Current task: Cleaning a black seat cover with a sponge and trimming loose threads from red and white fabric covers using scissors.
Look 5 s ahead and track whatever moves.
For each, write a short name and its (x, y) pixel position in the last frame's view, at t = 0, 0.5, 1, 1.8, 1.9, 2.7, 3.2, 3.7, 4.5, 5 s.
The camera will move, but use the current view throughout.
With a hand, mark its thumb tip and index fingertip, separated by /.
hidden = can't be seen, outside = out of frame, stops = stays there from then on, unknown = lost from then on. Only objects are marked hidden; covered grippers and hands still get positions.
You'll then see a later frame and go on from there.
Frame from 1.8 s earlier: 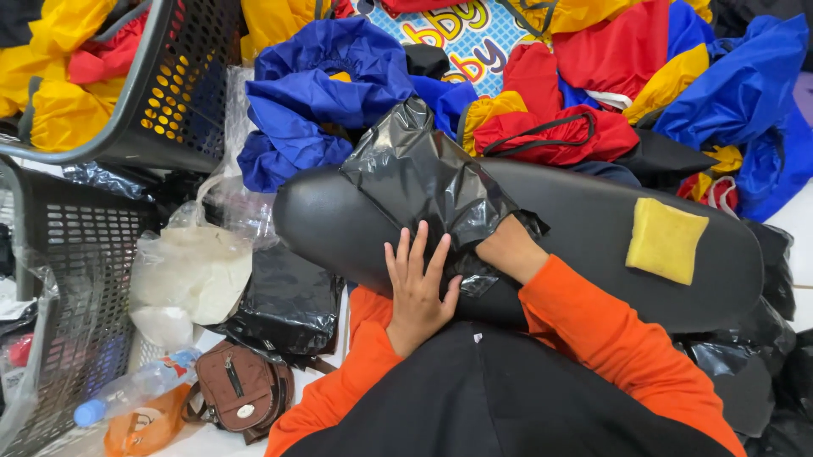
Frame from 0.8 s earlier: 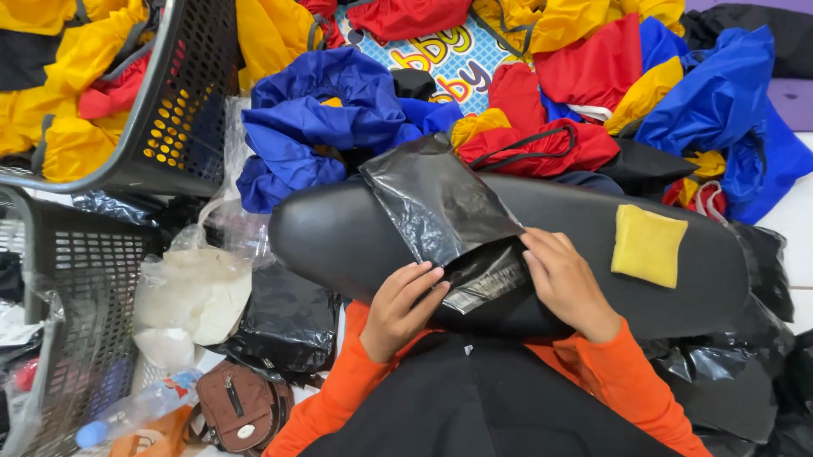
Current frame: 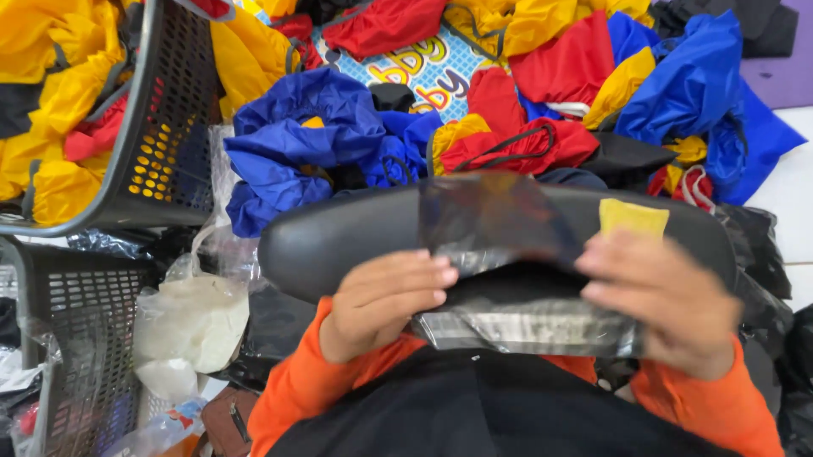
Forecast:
black plastic mailer bag: (508, 260) (481, 269) (479, 259) (472, 246) (472, 245) (465, 221) (464, 221) (469, 230) (491, 234) (485, 233)
left hand: (431, 299)/(444, 292) (425, 323)/(447, 298) (444, 326)/(465, 306) (426, 275)/(419, 253) (441, 291)/(422, 282) (481, 264)/(484, 222) (482, 262)/(485, 219) (470, 258)/(475, 216) (480, 286)/(448, 228) (492, 275)/(473, 215)
right hand: (605, 301)/(587, 287) (533, 342)/(519, 322) (521, 326)/(503, 309) (523, 253)/(543, 227) (523, 248)/(552, 219) (457, 265)/(464, 213) (460, 260)/(461, 213) (479, 261)/(513, 209) (514, 310)/(503, 267) (496, 255)/(505, 213)

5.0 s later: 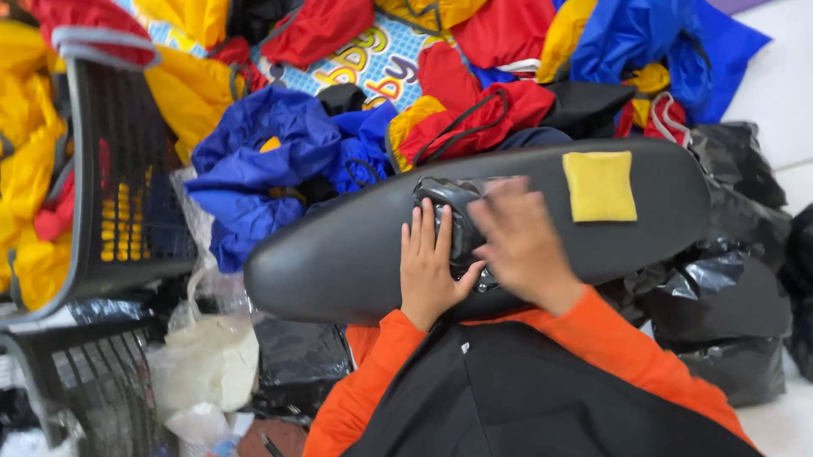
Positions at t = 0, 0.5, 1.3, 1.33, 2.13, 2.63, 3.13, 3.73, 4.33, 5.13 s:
yellow cover with gray trim: (432, 13) (432, 13) (432, 13) (432, 13) (432, 13) (432, 13) (432, 13) (432, 13) outside (380, 23)
red cover with gray trim: (318, 29) (318, 29) (318, 29) (318, 29) (318, 29) (318, 29) (318, 29) (318, 29) (304, 6) (314, 65)
left hand: (481, 261)/(448, 207) (480, 263)/(449, 209) (464, 259)/(438, 215) (462, 259)/(435, 216) (466, 258)/(450, 223) (461, 251)/(462, 235) (366, 82)/(367, 73) (433, 139)/(420, 133) (415, 133)/(405, 118) (403, 113)/(395, 92)
right hand: (479, 242)/(476, 199) (455, 249)/(453, 202) (482, 228)/(505, 183) (484, 228)/(510, 182) unknown

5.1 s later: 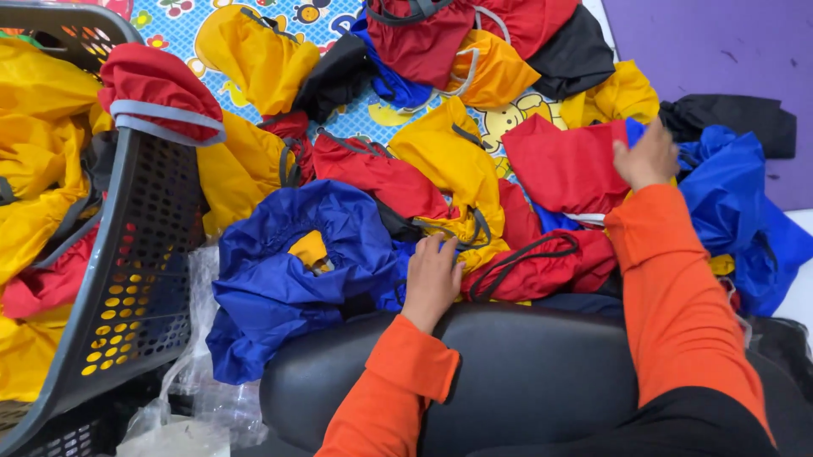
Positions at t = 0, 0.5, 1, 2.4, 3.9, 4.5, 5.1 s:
yellow sponge: outside outside (575, 276) (645, 417) outside (722, 440) (693, 426)
red cover with white trim: (568, 165) (488, 190) (470, 238) (536, 313) (564, 416) outside (526, 442)
left hand: (462, 265)/(456, 239) (430, 235)/(444, 222) (459, 276)/(443, 235) (508, 315)/(443, 272) outside (391, 456)/outside (382, 374)/(398, 374)
right hand: (607, 146)/(641, 123) (477, 279)/(471, 263) (561, 267)/(561, 246) (649, 369)/(620, 375) outside/(645, 442) (719, 424)/(710, 419) (679, 396)/(667, 383)

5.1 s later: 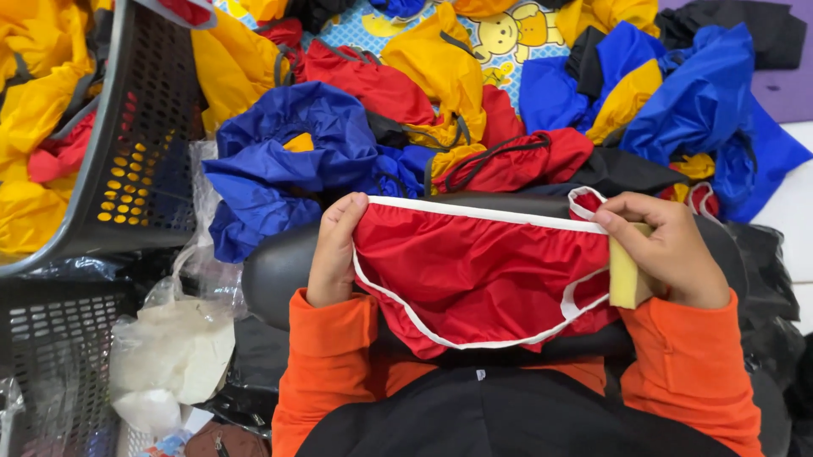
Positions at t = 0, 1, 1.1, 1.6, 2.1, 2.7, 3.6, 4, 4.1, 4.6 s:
yellow sponge: (625, 269) (703, 417) (671, 429) hidden hidden (702, 370) (369, 327) (573, 365) (620, 358) (658, 369)
red cover with white trim: (480, 273) (473, 236) (478, 233) (495, 241) (504, 241) (551, 303) (542, 306) stops
black-handled scissors: hidden (628, 419) (628, 419) hidden hidden (718, 308) (665, 314) (613, 339) (641, 343) (755, 359)
left hand: (359, 201)/(373, 204) (334, 198)/(351, 216) (353, 189)/(362, 214) (422, 213)/(387, 195) (534, 328)/(542, 298) (523, 346)/(538, 320) (394, 327)/(369, 293) (552, 386)/(578, 360) (557, 387)/(579, 344) (488, 298)/(487, 257)
right hand: (607, 221)/(601, 217) (685, 379)/(683, 376) (643, 396)/(654, 397) (611, 411)/(609, 405) (628, 451)/(627, 450) (701, 339)/(683, 322) (648, 325)/(637, 298) (568, 370)/(576, 307) (636, 370)/(643, 320) (698, 370)/(758, 359)

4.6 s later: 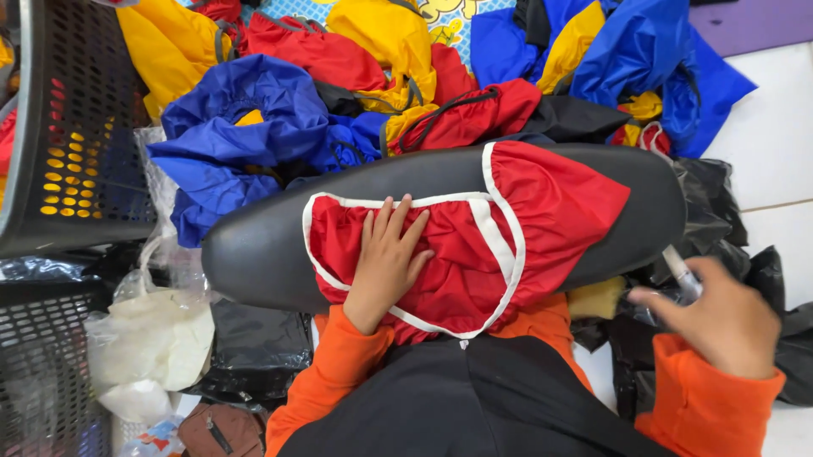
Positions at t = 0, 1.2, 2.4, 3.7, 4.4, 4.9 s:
red cover with white trim: (464, 244) (400, 222) (410, 196) (347, 207) stops
black-handled scissors: (682, 274) (637, 242) (556, 194) (442, 164) (472, 210) (446, 229)
left hand: (431, 252)/(423, 211) (445, 242)/(448, 218) (457, 219)/(466, 211) (398, 191)/(394, 167) (397, 205)/(387, 177) (395, 209)/(390, 181)
right hand: (636, 294)/(692, 276) (576, 234)/(616, 231) (560, 187)/(554, 180) (438, 170)/(422, 134) (490, 241)/(459, 217) (468, 247)/(442, 246)

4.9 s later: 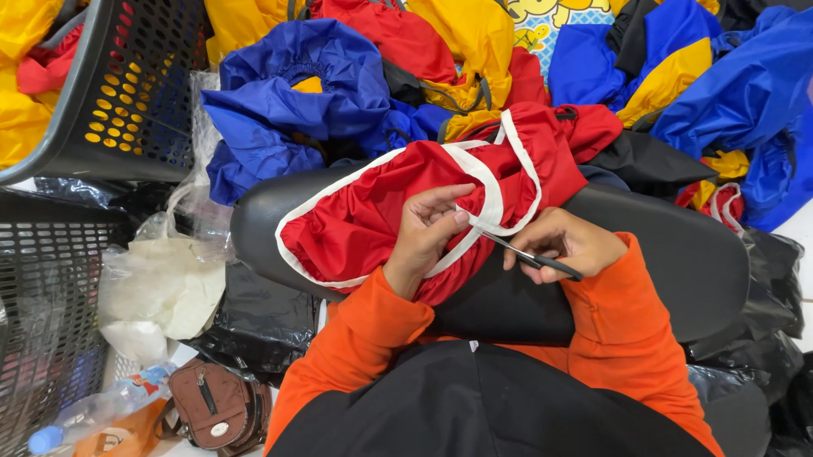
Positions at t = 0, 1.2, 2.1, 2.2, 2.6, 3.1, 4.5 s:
red cover with white trim: (426, 209) (429, 208) (430, 205) (429, 205) (430, 206) (430, 209) (447, 225)
black-handled scissors: (531, 258) (523, 253) (546, 262) (546, 259) (544, 258) (535, 259) (527, 205)
left hand: (467, 216)/(468, 185) (475, 222)/(474, 190) (470, 222)/(471, 188) (468, 221)/(469, 189) (469, 225)/(471, 193) (483, 234)/(482, 196) (504, 216)/(500, 168)
right hand: (547, 281)/(511, 269) (543, 277)/(505, 268) (576, 292)/(534, 281) (573, 289)/(533, 278) (572, 287)/(534, 277) (557, 288)/(521, 277) (499, 224)/(507, 193)

